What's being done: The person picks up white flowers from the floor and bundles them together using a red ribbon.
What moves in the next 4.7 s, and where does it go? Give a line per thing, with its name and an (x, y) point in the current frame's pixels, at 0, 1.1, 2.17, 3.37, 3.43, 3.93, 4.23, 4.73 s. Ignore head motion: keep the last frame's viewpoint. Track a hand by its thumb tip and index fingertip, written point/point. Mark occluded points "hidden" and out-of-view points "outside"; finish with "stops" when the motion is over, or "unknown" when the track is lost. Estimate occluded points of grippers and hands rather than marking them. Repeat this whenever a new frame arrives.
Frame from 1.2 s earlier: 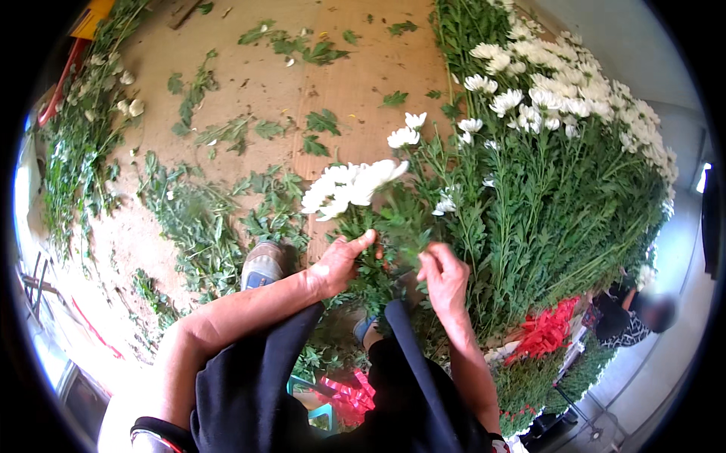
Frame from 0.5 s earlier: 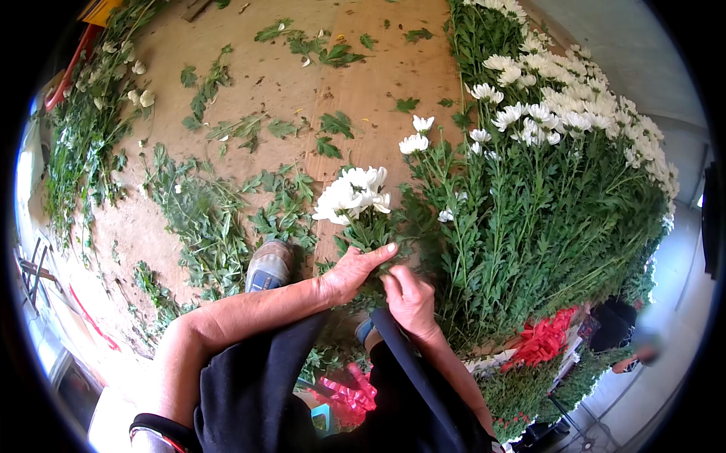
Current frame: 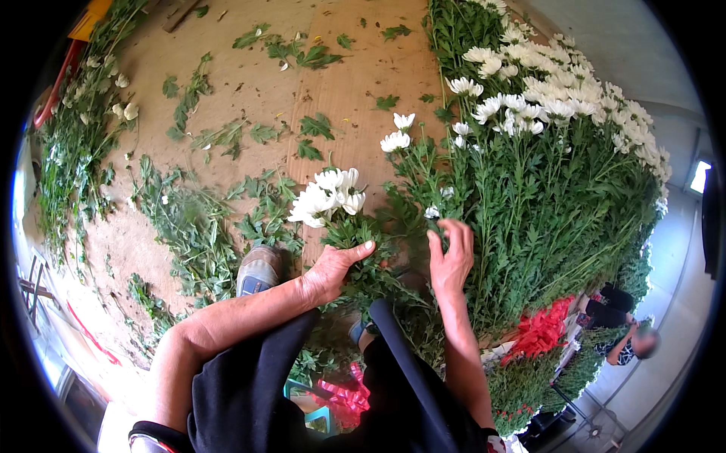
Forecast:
bunch of white chrysanthemums: (349, 238) (348, 234) (344, 234) (343, 237) (347, 236) (350, 236) (347, 234) (345, 217)
white chrysanthemum stem: (421, 198) (394, 222) hidden hidden hidden hidden hidden hidden
white chrysanthemum stem: hidden hidden hidden (439, 226) (423, 228) (370, 239) hidden hidden
left hand: (374, 240)/(379, 244) (369, 229)/(376, 238) (363, 249)/(367, 249) (370, 248)/(375, 257) (372, 248)/(378, 254) (377, 247)/(378, 248) (372, 241)/(378, 254) (368, 206)/(365, 222)
right hand: (428, 232)/(441, 224) (420, 276)/(426, 274) (445, 253)/(451, 249) (435, 253)/(435, 244) (430, 260)/(429, 249) (382, 283)/(380, 264) (428, 246)/(433, 233) (383, 342)/(396, 309)

